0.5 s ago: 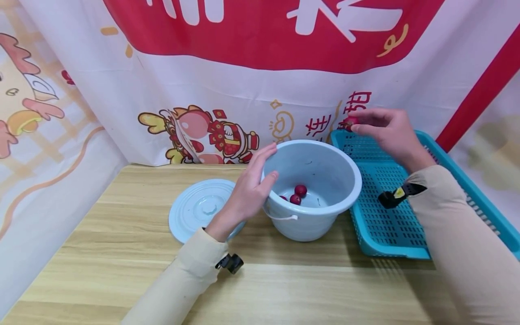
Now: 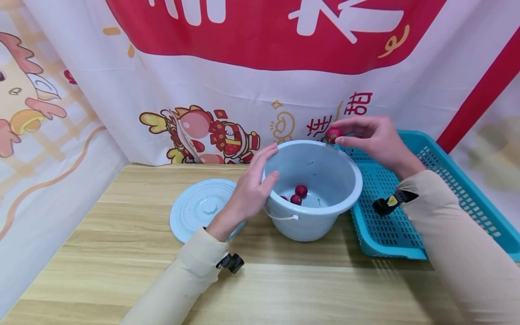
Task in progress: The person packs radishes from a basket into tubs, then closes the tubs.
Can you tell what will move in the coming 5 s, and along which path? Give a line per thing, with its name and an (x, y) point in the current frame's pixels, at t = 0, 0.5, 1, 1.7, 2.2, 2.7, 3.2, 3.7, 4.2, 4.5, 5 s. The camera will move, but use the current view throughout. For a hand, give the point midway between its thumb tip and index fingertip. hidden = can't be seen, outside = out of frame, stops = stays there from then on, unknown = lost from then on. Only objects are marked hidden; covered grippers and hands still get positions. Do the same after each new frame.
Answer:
small red radish: (333, 135) (319, 148) (314, 153) (314, 156) (323, 203) stops
right hand: (329, 131) (318, 145) (312, 150) (310, 155) (310, 155) (312, 153) (332, 136) (348, 132) (352, 139) (352, 151) (350, 169)

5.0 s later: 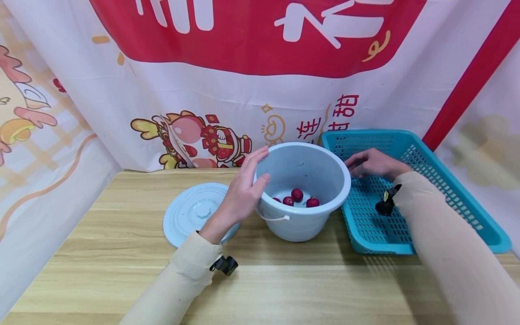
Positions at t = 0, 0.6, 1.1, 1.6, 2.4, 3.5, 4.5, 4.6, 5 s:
small red radish: hidden hidden hidden hidden (350, 155) (350, 130) (330, 131) (328, 132) (309, 145)
right hand: (340, 169) (337, 171) (337, 169) (336, 170) (344, 153) (345, 126) (329, 128) (325, 130) (305, 145)

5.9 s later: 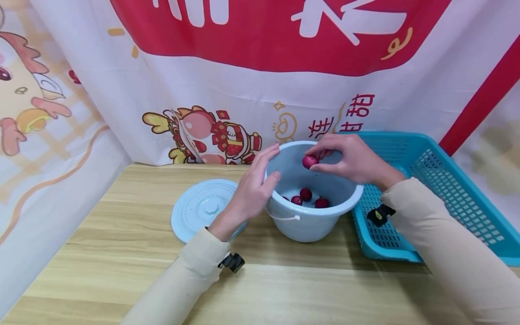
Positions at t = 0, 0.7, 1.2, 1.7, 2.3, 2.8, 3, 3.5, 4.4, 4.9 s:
small red radish: (363, 170) (363, 170) (363, 170) (363, 170) (363, 170) hidden hidden hidden hidden (358, 152)
right hand: (305, 163) (306, 162) (311, 152) (318, 145) (351, 137) (357, 156) (358, 166) (356, 172) (356, 171) (354, 150)

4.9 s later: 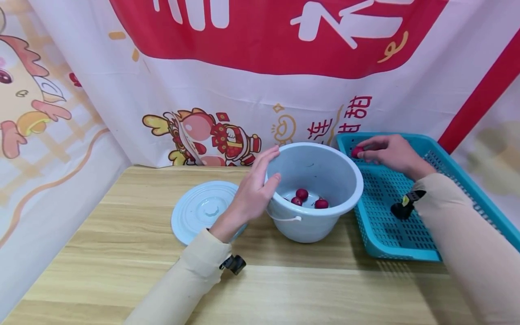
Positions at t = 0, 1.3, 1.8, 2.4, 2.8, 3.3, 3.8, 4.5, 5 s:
small red radish: (357, 153) (331, 136) (309, 153) (308, 161) (309, 162) hidden hidden hidden hidden
right hand: (352, 151) (326, 134) (304, 154) (304, 163) (304, 164) (304, 163) (299, 157) (230, 123) (206, 144)

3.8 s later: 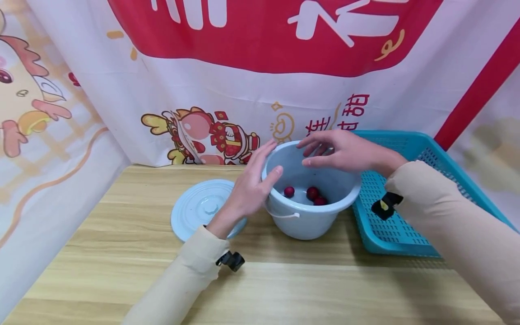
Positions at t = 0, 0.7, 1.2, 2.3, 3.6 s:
left hand: (275, 153) (211, 142) (180, 153) (166, 195) (165, 199)
right hand: (297, 156) (229, 123) (204, 144) (223, 188) (227, 189)

